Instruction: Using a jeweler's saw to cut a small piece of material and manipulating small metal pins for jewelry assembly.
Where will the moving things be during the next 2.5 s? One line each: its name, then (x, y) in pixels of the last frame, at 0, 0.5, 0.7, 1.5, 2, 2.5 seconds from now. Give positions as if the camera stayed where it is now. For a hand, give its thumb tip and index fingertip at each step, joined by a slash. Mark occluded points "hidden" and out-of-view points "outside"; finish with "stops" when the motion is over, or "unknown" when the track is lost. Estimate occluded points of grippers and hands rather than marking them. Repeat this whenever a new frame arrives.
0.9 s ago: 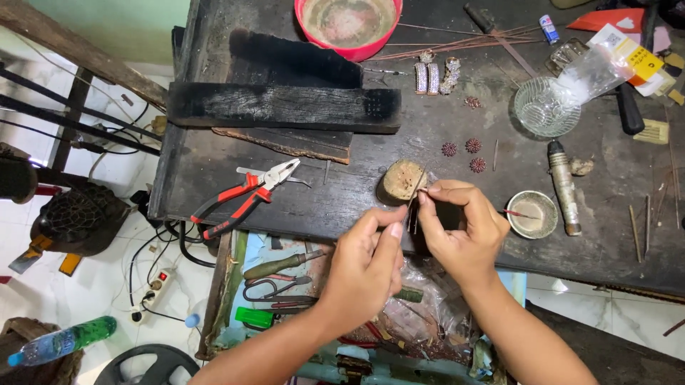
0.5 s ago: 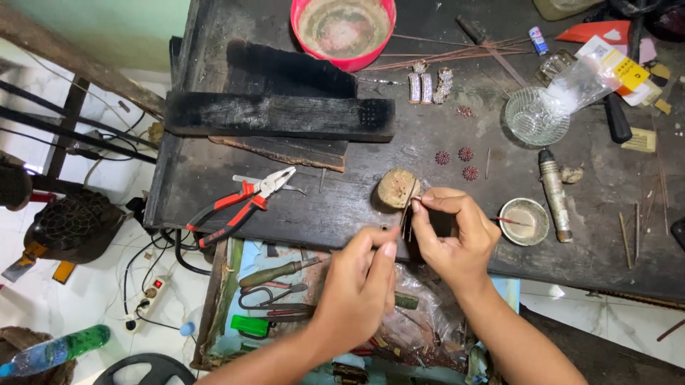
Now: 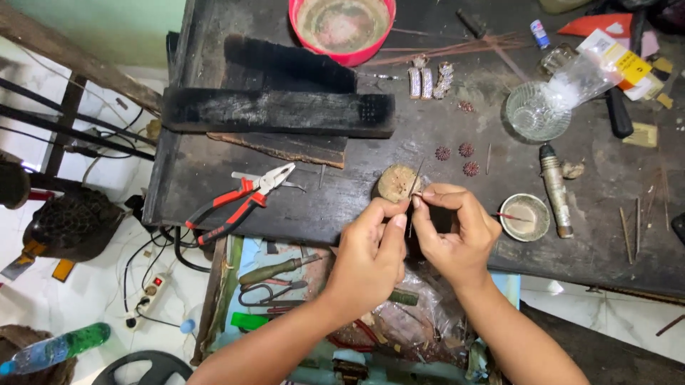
left hand: (400, 220)/(413, 217) (397, 237)/(409, 236) (400, 229)/(412, 226) (403, 214)/(414, 214) (400, 230)/(412, 230) (399, 229)/(415, 226)

